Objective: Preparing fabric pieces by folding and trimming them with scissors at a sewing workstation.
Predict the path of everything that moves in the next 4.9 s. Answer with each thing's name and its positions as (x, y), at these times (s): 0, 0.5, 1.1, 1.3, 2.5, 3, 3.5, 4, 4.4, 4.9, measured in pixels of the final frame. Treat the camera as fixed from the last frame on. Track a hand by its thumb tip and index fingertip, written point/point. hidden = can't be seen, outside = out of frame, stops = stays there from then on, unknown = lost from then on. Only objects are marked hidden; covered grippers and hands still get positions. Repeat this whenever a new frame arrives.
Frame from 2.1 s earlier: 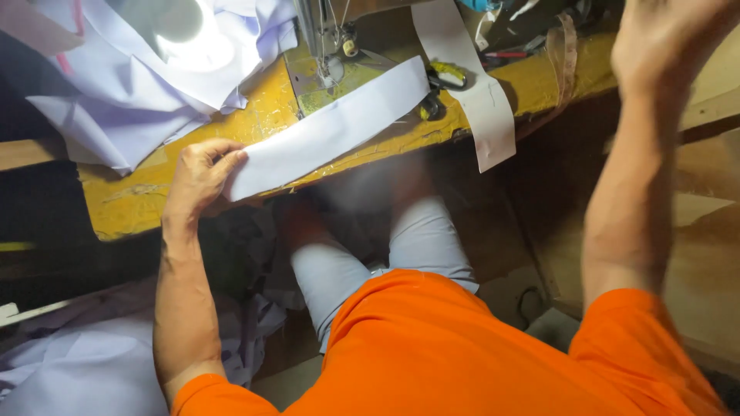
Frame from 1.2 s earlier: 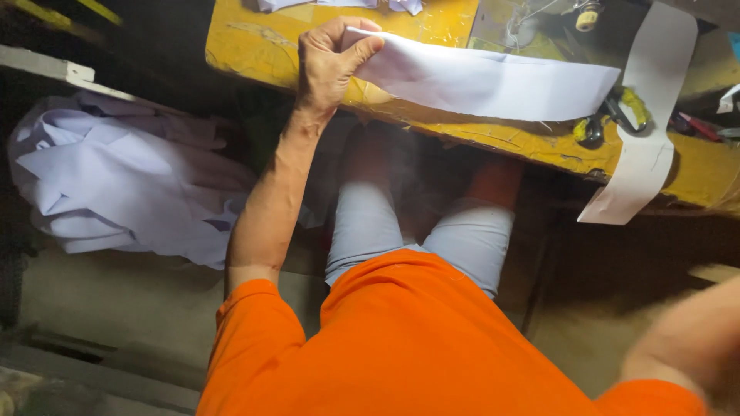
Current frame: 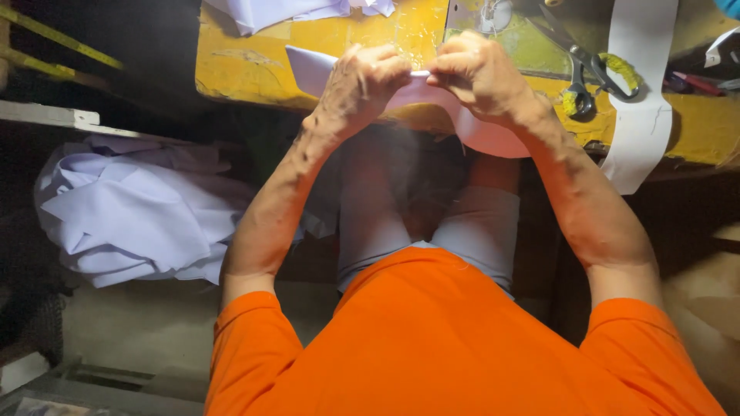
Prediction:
pale lavender folded fabric strip: (421, 90) (420, 95) (425, 97) (425, 101) (428, 108) (411, 81) (409, 72) (408, 71) stops
left hand: (407, 77)/(396, 83) (395, 76)/(389, 84) (407, 76)/(403, 85) (410, 76)/(404, 86) (422, 72)/(414, 84) (408, 112)/(418, 103) (406, 104)/(417, 91) (403, 113)/(429, 97) (410, 106)/(428, 95) (407, 105)/(427, 95)
right hand: (429, 81)/(434, 73) (429, 83)/(437, 80) (441, 79)/(445, 66) (440, 83)/(441, 74) (451, 94)/(456, 95) (460, 96)/(452, 89) (421, 153)/(426, 102) (460, 97)/(468, 72) (449, 65)/(462, 50) (453, 68)/(464, 58)

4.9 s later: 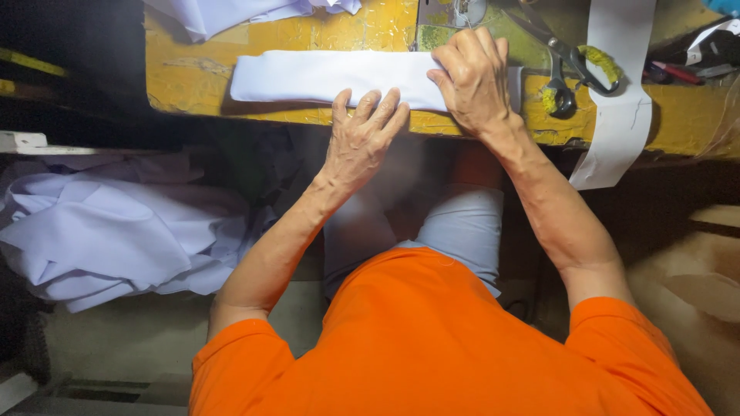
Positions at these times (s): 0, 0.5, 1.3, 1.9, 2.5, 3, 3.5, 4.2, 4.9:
pale lavender folded fabric strip: (376, 75) (377, 76) (421, 120) (405, 115) (432, 131) (434, 126) (432, 104) (427, 87) (428, 97)
left hand: (381, 115)/(402, 105) (380, 114)/(410, 85) (390, 151)/(401, 154) (390, 90)/(339, 67) (418, 29)/(418, 36) (414, 34)/(425, 19) (439, 13)/outside outside (446, 61)/(468, 54)
right hand: (428, 72)/(439, 61) (428, 133)/(439, 140) (431, 117)/(450, 91) (433, 124)/(439, 138) (472, 44)/(488, 36) (469, 20)/(468, 26) (462, 65)/(464, 48) (446, 74)/(464, 45) (461, 114)/(467, 95)

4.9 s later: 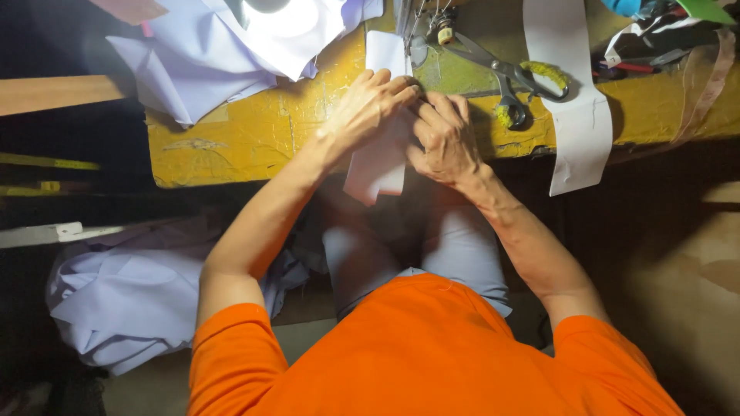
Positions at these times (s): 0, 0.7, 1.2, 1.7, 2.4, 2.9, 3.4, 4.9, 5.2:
pale lavender folded fabric strip: (384, 133) (382, 130) (376, 120) (379, 124) (378, 106) (376, 100) (380, 115) (381, 116) (382, 109)
left hand: (396, 98)/(414, 88) (388, 106)/(394, 100) (390, 105)/(393, 84) (384, 110)/(386, 81) (384, 139)/(396, 116) (387, 130)/(394, 108) (389, 116)/(396, 87) (368, 153)/(401, 122) (373, 147)/(400, 114)
right hand: (414, 143)/(416, 125) (397, 145)/(403, 116) (389, 140)/(396, 104) (393, 135)/(396, 102) (384, 165)/(390, 144) (387, 150)/(391, 136) (395, 134)/(397, 116) (424, 170)/(395, 163) (427, 158)/(396, 152)

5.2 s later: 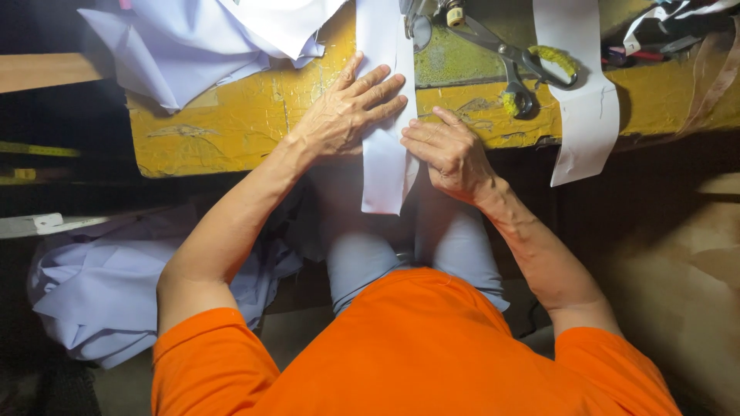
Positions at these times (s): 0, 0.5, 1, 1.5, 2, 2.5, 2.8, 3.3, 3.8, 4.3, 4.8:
pale lavender folded fabric strip: (386, 92) (388, 81) (388, 75) (386, 66) (385, 52) (383, 60) (381, 51) (378, 42) (381, 49) (378, 36) (384, 25)
left hand: (375, 133)/(405, 98) (373, 116)/(406, 72) (376, 128)/(408, 108) (378, 121)/(406, 104) (376, 98)/(402, 82) (375, 128)/(405, 114) (374, 121)/(401, 109) (369, 106)/(400, 87) (394, 132)/(398, 108) (383, 106)/(395, 93) (388, 41)/(397, 30)
right hand: (433, 146)/(401, 139) (431, 123)/(401, 118) (445, 92)/(418, 81) (433, 93)/(409, 85) (424, 70)/(407, 66) (429, 105)/(407, 97) (427, 99)/(404, 92) (427, 71)/(404, 68) (428, 98)/(405, 89) (431, 82)/(403, 76) (428, 56)/(411, 66)

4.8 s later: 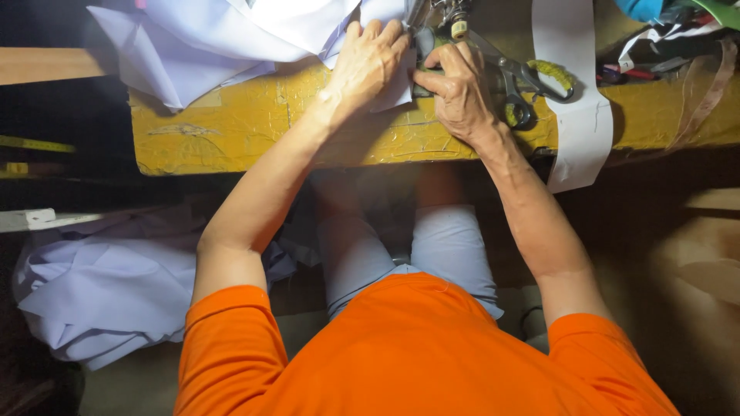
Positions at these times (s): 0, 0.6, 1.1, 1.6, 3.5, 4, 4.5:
pale lavender folded fabric strip: (387, 37) (393, 37) (390, 35) (385, 19) (385, 13) (383, 9) (363, 13)
left hand: (391, 52)/(400, 42) (382, 71)/(379, 79) (404, 103)/(396, 105) (402, 75)/(404, 77) (363, 31)/(361, 8) (385, 7)/(363, 16) outside
right hand: (430, 68)/(413, 77) (434, 88)/(417, 96) (430, 91)/(408, 86) (430, 62)/(408, 68) unknown

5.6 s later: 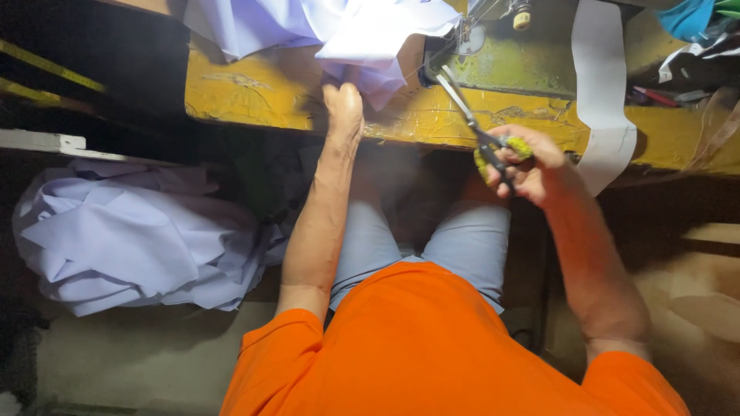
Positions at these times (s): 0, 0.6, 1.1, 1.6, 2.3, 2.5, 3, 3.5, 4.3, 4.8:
pale lavender folded fabric strip: (364, 55) (361, 55) (392, 140) (410, 105) (420, 115) (417, 120) (412, 116) (423, 89) (377, 111) (373, 101)
scissors with yellow-wrapped handles: (479, 133) (454, 139) (467, 152) (450, 168) (468, 141) (466, 141) (490, 126) (546, 103) stops
left hand: (351, 91)/(337, 69) (348, 83)/(338, 64) (388, 220)/(370, 185) (405, 85)/(387, 84) (401, 107)/(401, 104) (399, 110)/(399, 108) (389, 108)/(391, 107) (390, 72)/(402, 67) (374, 108)/(377, 109) (393, 123)/(383, 109)
right hand: (503, 147)/(486, 133) (464, 159)/(455, 143) (471, 186)/(466, 153) (456, 187)/(448, 169) (470, 163)/(458, 149) (466, 164)/(456, 147) (494, 164)/(493, 130) (439, 148)/(447, 154) (435, 135)/(442, 114) (416, 135)/(422, 119)

